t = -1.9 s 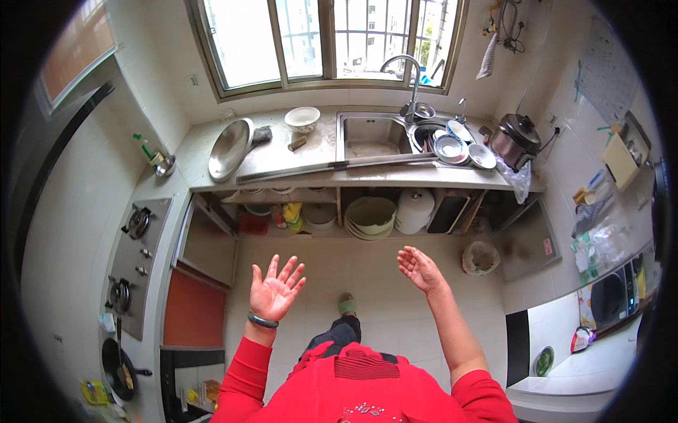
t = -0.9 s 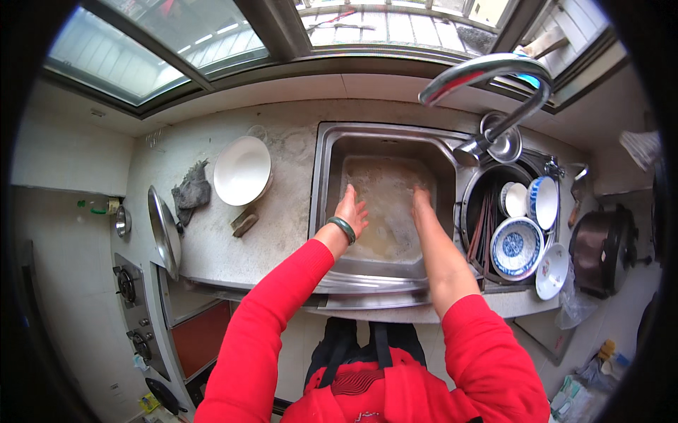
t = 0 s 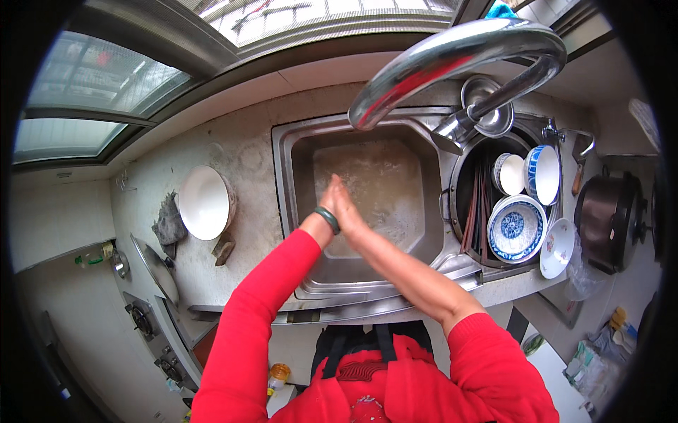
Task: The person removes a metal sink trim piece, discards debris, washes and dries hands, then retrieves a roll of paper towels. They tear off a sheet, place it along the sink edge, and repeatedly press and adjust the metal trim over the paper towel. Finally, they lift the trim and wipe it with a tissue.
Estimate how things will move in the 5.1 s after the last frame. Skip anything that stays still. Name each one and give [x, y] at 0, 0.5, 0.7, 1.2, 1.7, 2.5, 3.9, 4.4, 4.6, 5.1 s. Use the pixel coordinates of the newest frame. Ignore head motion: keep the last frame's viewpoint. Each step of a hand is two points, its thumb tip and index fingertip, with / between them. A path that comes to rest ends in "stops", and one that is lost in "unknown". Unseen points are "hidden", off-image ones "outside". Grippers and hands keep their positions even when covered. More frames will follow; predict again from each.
left hand: [337, 174]/[349, 179] [332, 181]/[358, 183] [325, 182]/[345, 186] [350, 180]/[350, 186] [335, 179]/[349, 183] [328, 182]/[343, 181] [349, 181]/[362, 187] [279, 225]/[278, 217] [218, 265]/[224, 253] [201, 294]/[209, 286]
right hand: [344, 177]/[342, 177] [367, 164]/[369, 164] [371, 175]/[366, 179] [335, 197]/[335, 195] [336, 206]/[334, 198] [326, 189]/[322, 183] [360, 189]/[354, 194] [331, 234]/[331, 220] [249, 268]/[250, 255] [184, 227]/[176, 220]

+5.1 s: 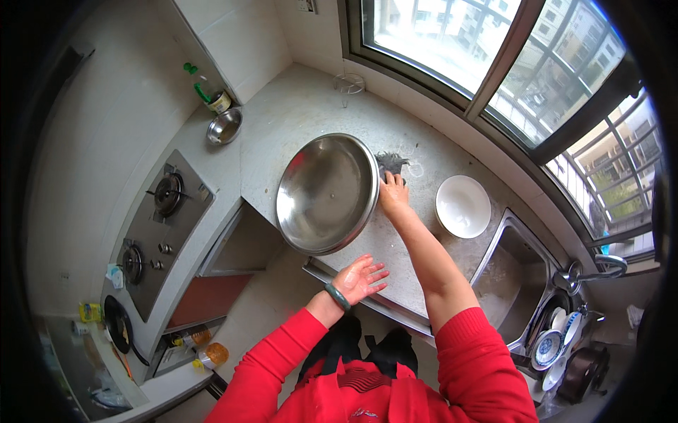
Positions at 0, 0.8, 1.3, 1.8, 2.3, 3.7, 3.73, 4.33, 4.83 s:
dark grey dishcloth: [391, 168] [381, 253] [377, 235] [400, 255] [411, 264] [397, 241] [398, 241] [411, 230] [394, 210]
left hand: [370, 259]/[370, 256] [367, 235]/[380, 241] [372, 213]/[386, 219] [400, 234]/[408, 236] [399, 239]/[424, 245] [383, 224]/[402, 226] [386, 224]/[406, 227] [404, 257]/[408, 239] [282, 340]/[267, 325]
right hand: [380, 189]/[380, 177] [381, 236]/[362, 245] [401, 236]/[400, 228] [407, 241]/[409, 226] [412, 239]/[412, 231] [397, 248]/[414, 224] [388, 256]/[407, 229] [412, 225]/[414, 218] [407, 207]/[414, 192]

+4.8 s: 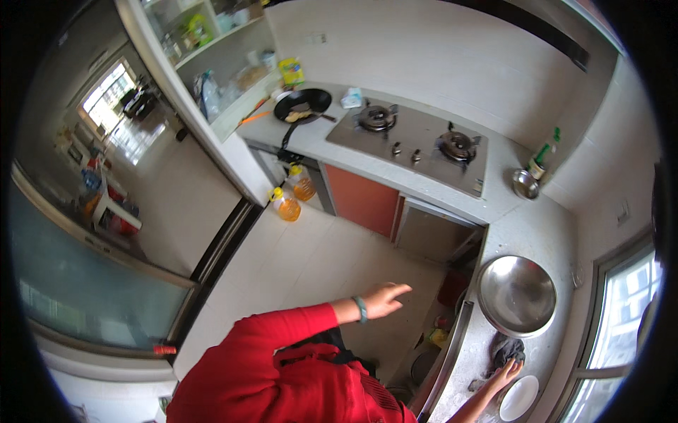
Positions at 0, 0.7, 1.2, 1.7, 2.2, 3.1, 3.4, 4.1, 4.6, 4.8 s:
black glass-front drawer of wipes packs: [291, 167] [291, 167] [291, 167] [286, 165] [281, 175] [275, 181] [272, 181] [275, 171] [280, 165] [281, 164]
left hand: [399, 304]/[409, 288] [250, 236]/[253, 233] [229, 224]/[232, 225] [219, 230]/[222, 232] [210, 236]/[213, 240] [219, 230]/[222, 235] [219, 236]/[221, 241] [214, 254]/[216, 257] [236, 238]/[239, 242] [262, 214]/[263, 217]
right hand: [513, 361]/[520, 361] [301, 205]/[301, 208] [293, 182]/[292, 183] [294, 173]/[296, 172] [282, 189]/[282, 187] [271, 198]/[269, 195] [268, 194]/[270, 193] [278, 177]/[279, 175] [281, 164]/[283, 163] [291, 183]/[293, 184]

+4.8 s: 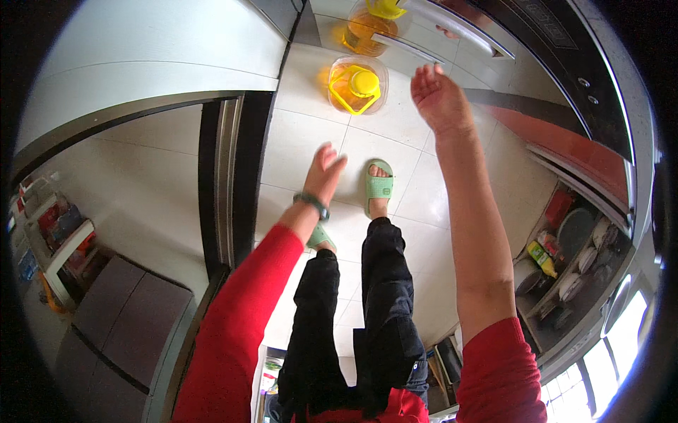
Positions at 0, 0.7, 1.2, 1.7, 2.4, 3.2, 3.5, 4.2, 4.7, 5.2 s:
long white paper strip: hidden hidden [355, 74] [353, 63] [389, 125] [461, 343] [480, 362] [454, 406] [498, 382] [484, 378]
cooking oil jug with yellow cap: [357, 87] [357, 87] [317, 175] [317, 156] [312, 135] stops
black glass-front drawer of bags and paper: [408, 44] [405, 54] [381, 87] [394, 68] stops
left hand: [344, 157]/[330, 147] [335, 139]/[335, 143] [309, 194]/[309, 193] [311, 170]/[313, 169] [290, 170]/[289, 170] [436, 372]/[471, 375] [466, 377]/[476, 382] [474, 420]/[480, 414] [499, 400]/[505, 392] outside/[445, 419]
right hand: [438, 65]/[432, 61] [416, 71]/[415, 65] [396, 131]/[393, 124] [356, 80]/[371, 71] [444, 216]/[433, 215] outside outside/[489, 420] [476, 419]/[486, 415] [522, 401]/[529, 395] [563, 361]/[566, 353]

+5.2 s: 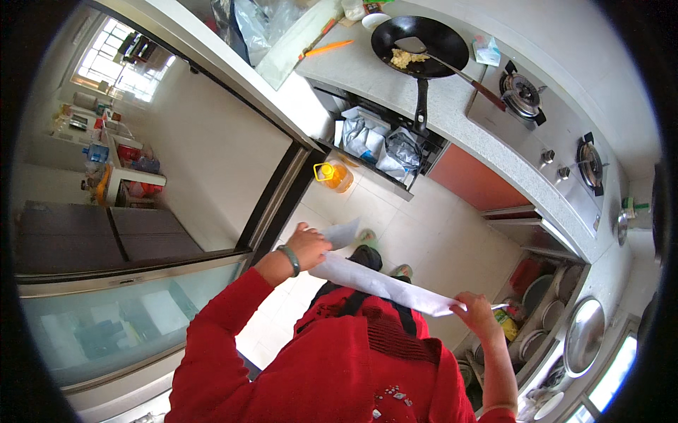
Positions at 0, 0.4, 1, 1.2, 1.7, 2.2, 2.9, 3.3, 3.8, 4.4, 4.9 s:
long white paper strip: [366, 280] [334, 238] [334, 189] [339, 181] [349, 168] [364, 215] [416, 356] [427, 387] [438, 395] [434, 418] outside
left hand: [321, 257]/[322, 253] [272, 229]/[272, 227] [262, 196]/[261, 195] [268, 180]/[267, 180] [276, 161]/[273, 162] [271, 162]/[269, 158] [358, 250]/[363, 243] [472, 291]/[479, 292] [519, 327]/[528, 326] [502, 382]/[504, 376] [505, 396]/[507, 389]
right hand: [452, 308]/[456, 303] [439, 247]/[441, 245] [430, 192]/[432, 191] [438, 195]/[440, 193] [448, 203]/[448, 200] [471, 263]/[473, 260] outside outside outside outside outside

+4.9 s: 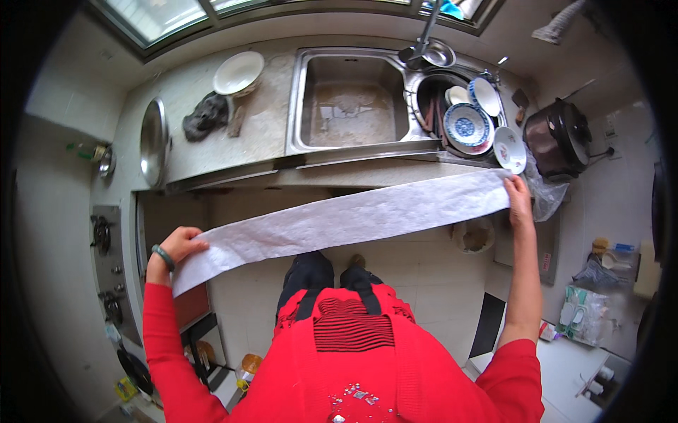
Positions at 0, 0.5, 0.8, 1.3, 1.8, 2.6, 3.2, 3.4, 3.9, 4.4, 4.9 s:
long white paper strip: [344, 217] [315, 160] [322, 157] [320, 161] [287, 162] [306, 174] [286, 171] stops
long metal trim strip: [302, 160] [302, 160] [302, 160] [302, 160] [302, 160] [267, 178] hidden hidden hidden [184, 199] [183, 201]
left hand: [205, 246]/[204, 246] [173, 183]/[171, 185] [185, 171]/[182, 172] [197, 170]/[193, 166] [180, 151]/[178, 151] [194, 182]/[195, 186] [191, 200]/[192, 202] [190, 198]/[192, 201] [184, 191]/[178, 206] stops
right hand: [505, 180]/[502, 175] [444, 150]/[446, 151] [438, 150]/[444, 150] [441, 155]/[447, 149] [455, 156]/[461, 150] [457, 153]/[463, 148] [456, 151]/[461, 147] [455, 150]/[462, 146] [456, 150]/[462, 147] [455, 151]/[461, 148] [450, 154]/[459, 150]

